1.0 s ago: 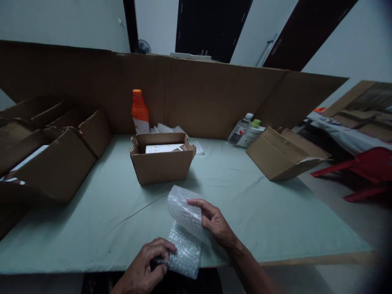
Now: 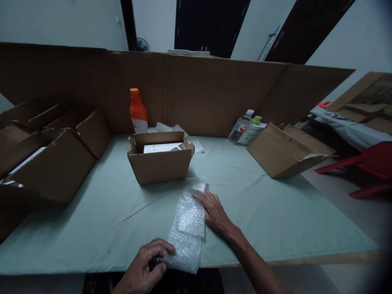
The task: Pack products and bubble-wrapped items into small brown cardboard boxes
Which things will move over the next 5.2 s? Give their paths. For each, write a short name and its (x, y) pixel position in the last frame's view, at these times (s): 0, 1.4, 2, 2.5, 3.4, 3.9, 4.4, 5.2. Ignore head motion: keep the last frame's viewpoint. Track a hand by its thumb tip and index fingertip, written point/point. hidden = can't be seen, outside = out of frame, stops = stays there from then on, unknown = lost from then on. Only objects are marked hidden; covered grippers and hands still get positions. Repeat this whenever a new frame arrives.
bubble wrap strip: (189, 227) (195, 219) (197, 217) (194, 212) (191, 207) (189, 206) (190, 205) (194, 206)
left hand: (164, 264)/(166, 264) (182, 231)/(187, 233) (188, 217)/(192, 217) (185, 204)/(189, 196) (176, 227)/(181, 218) (175, 222)/(180, 217) (176, 221)/(180, 218) (177, 213)/(180, 212)
right hand: (204, 205)/(191, 194) (210, 213)/(205, 202) (209, 213)/(204, 204) (192, 236)/(188, 218) (188, 230)/(183, 222) (188, 225)/(184, 218) (188, 225)/(184, 218) (210, 220)/(204, 214)

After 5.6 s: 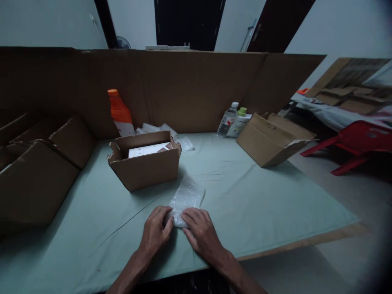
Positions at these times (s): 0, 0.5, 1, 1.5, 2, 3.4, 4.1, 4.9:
bubble wrap strip: (186, 203) (183, 208) (182, 207) (182, 205) (181, 206) (180, 206) (180, 207) (177, 211)
left hand: (170, 219)/(173, 212) (170, 227)/(173, 224) (172, 224)/(171, 227) (172, 218)/(169, 225) (169, 219)/(167, 221) (170, 217)/(173, 219) (170, 217)/(173, 220) (169, 220)/(170, 225)

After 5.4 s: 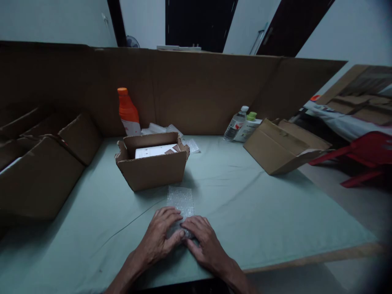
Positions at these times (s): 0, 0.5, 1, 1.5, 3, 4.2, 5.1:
bubble wrap strip: (181, 211) (174, 218) stops
left hand: (181, 231)/(183, 220) (175, 235)/(176, 224) (172, 228)/(175, 226) stops
right hand: (187, 237)/(180, 229) (183, 232)/(179, 226) (182, 239)/(177, 229) (181, 240)/(174, 233) (182, 229)/(179, 226) stops

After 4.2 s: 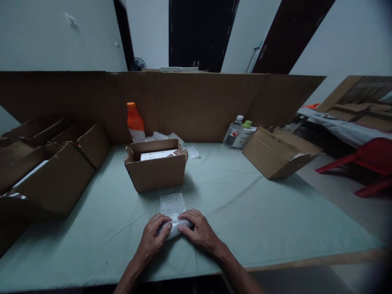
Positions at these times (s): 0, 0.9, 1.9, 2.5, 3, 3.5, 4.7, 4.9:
bubble wrap strip: (174, 219) (175, 217) (174, 226) (176, 222) (175, 226) (170, 229) (173, 220) (180, 212)
left hand: (170, 223)/(173, 224) (171, 224)/(174, 224) (170, 234)/(171, 224) (173, 222)/(172, 214) (170, 223)/(170, 216) (165, 225)/(156, 210) (159, 207)/(157, 200) (146, 186)/(139, 170)
right hand: (180, 228)/(177, 221) (180, 229)/(178, 221) (179, 230)/(177, 228) (185, 234)/(181, 224) (181, 237)/(178, 224) (178, 233)/(176, 224) (179, 223)/(173, 209) (184, 213)/(179, 203)

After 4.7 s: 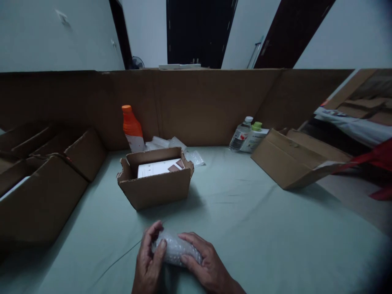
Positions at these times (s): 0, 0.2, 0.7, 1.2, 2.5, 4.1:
bubble wrap strip: (176, 249) (185, 238) (179, 173) (138, 175) (134, 177) (205, 198)
small brown cardboard box with white product: (156, 180) (156, 180) (154, 181) (152, 181) (156, 179) (248, 216)
left hand: (158, 236)/(157, 223) (142, 212)/(132, 193) (128, 190)/(127, 181) (125, 190)/(128, 183) (125, 196)/(109, 183) (212, 218)/(202, 199)
right hand: (184, 259)/(176, 238) (190, 243)/(183, 229) (183, 172)/(177, 161) (134, 168)/(133, 169) (189, 166)/(186, 157) (270, 248)/(273, 204)

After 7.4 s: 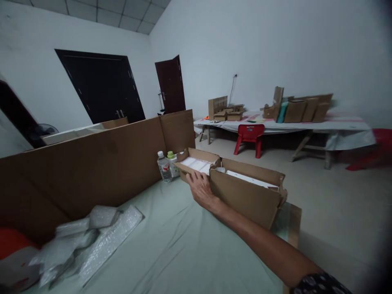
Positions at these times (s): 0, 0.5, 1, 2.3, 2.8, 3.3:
small brown cardboard box: (196, 167) (116, 203) stops
bubble wrap strip: (111, 243) (111, 243) (111, 243) (111, 243) (118, 225) outside
right hand: (191, 186)/(186, 177) (135, 281)/(126, 276) outside (128, 263)/(120, 258) (134, 211)/(134, 216) outside

